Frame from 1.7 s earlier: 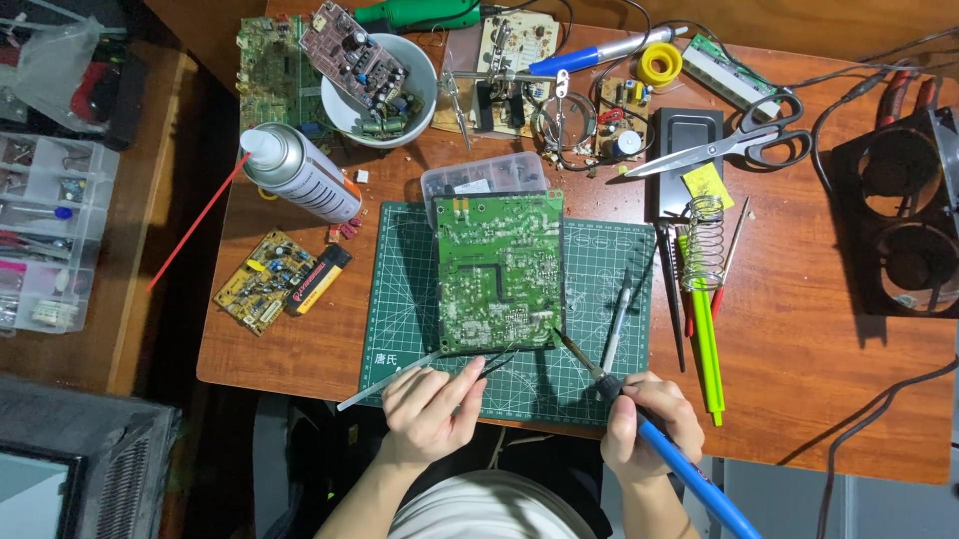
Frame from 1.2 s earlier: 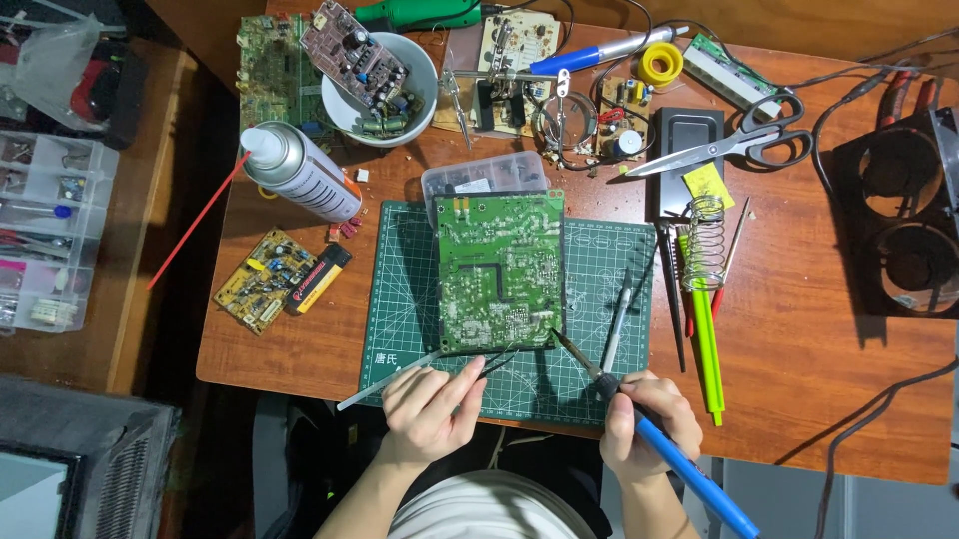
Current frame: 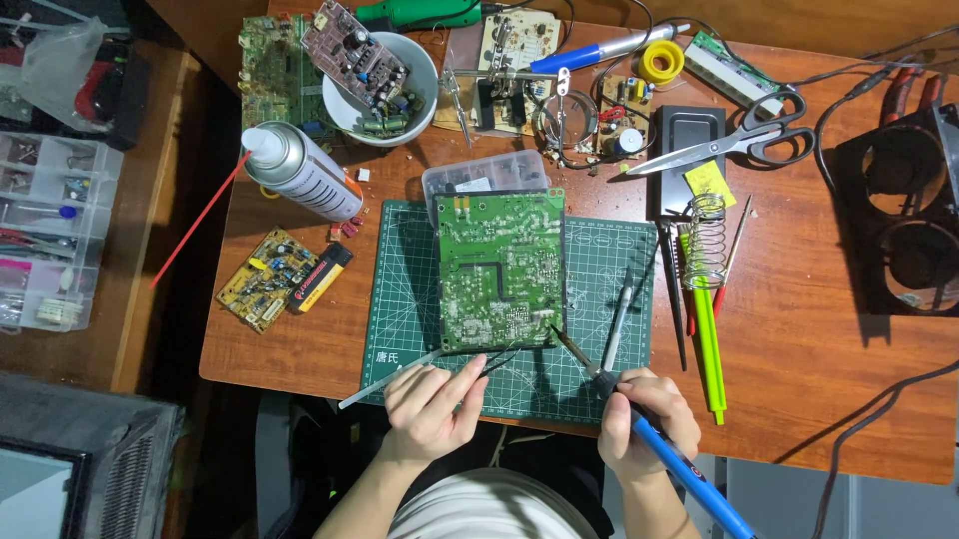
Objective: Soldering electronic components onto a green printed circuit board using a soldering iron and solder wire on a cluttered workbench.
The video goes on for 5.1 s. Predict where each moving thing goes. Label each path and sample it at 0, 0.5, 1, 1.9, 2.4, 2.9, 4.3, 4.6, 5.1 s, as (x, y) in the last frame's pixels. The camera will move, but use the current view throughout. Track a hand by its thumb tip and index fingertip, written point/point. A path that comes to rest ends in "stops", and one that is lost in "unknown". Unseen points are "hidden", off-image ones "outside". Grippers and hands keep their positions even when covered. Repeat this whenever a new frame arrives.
blue-handled soldering iron: (644, 428) (643, 427) (646, 430) (648, 430) (660, 455) (678, 452) (657, 432) (648, 423) (645, 421)
black curved tweezers: (489, 364) (487, 364) (486, 364) (486, 365) (480, 373) (519, 385) (503, 376) stops
left hand: (481, 376)/(484, 361) (481, 376)/(483, 361) (481, 377)/(483, 361) (479, 375)/(482, 360) (475, 381)/(476, 367) (516, 391)/(518, 381) (502, 385)/(500, 371) (507, 388)/(504, 372) (508, 390)/(506, 374)
right hand: (621, 396)/(626, 392) (619, 393)/(624, 389) (621, 397)/(626, 392) (623, 396)/(627, 391) (641, 421)/(645, 415) (665, 423)/(667, 419) (635, 396)/(638, 394) (624, 388)/(627, 387) (619, 384)/(624, 383)

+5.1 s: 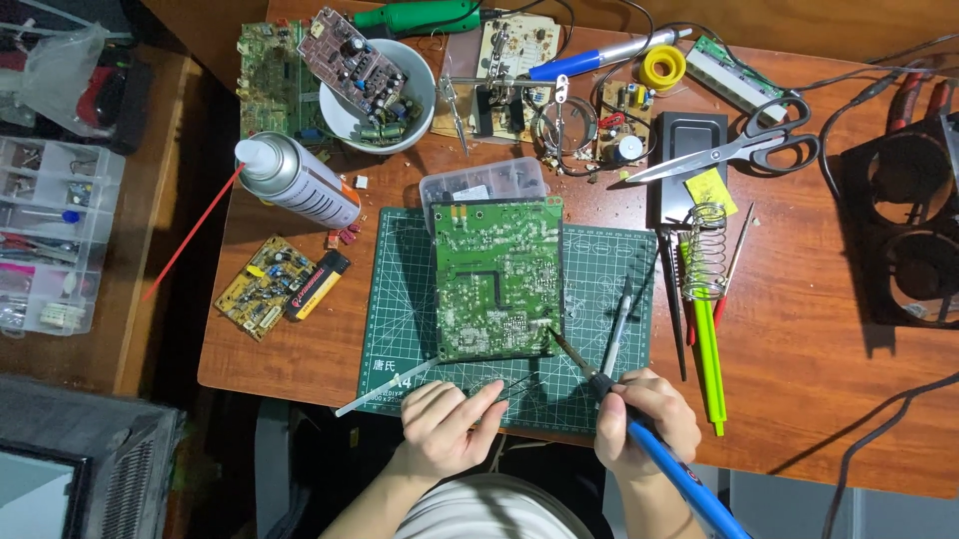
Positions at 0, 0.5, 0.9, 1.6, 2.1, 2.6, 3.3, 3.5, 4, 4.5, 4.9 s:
right hand: (615, 397)/(620, 395) (617, 396)/(621, 394) (613, 393)/(619, 390) (611, 392)/(620, 389) (626, 414)/(630, 409) (611, 409)/(615, 412) (605, 400)/(607, 405) (607, 400)/(610, 407) (610, 403)/(615, 407) (605, 404)/(610, 404) (600, 406)/(605, 405)

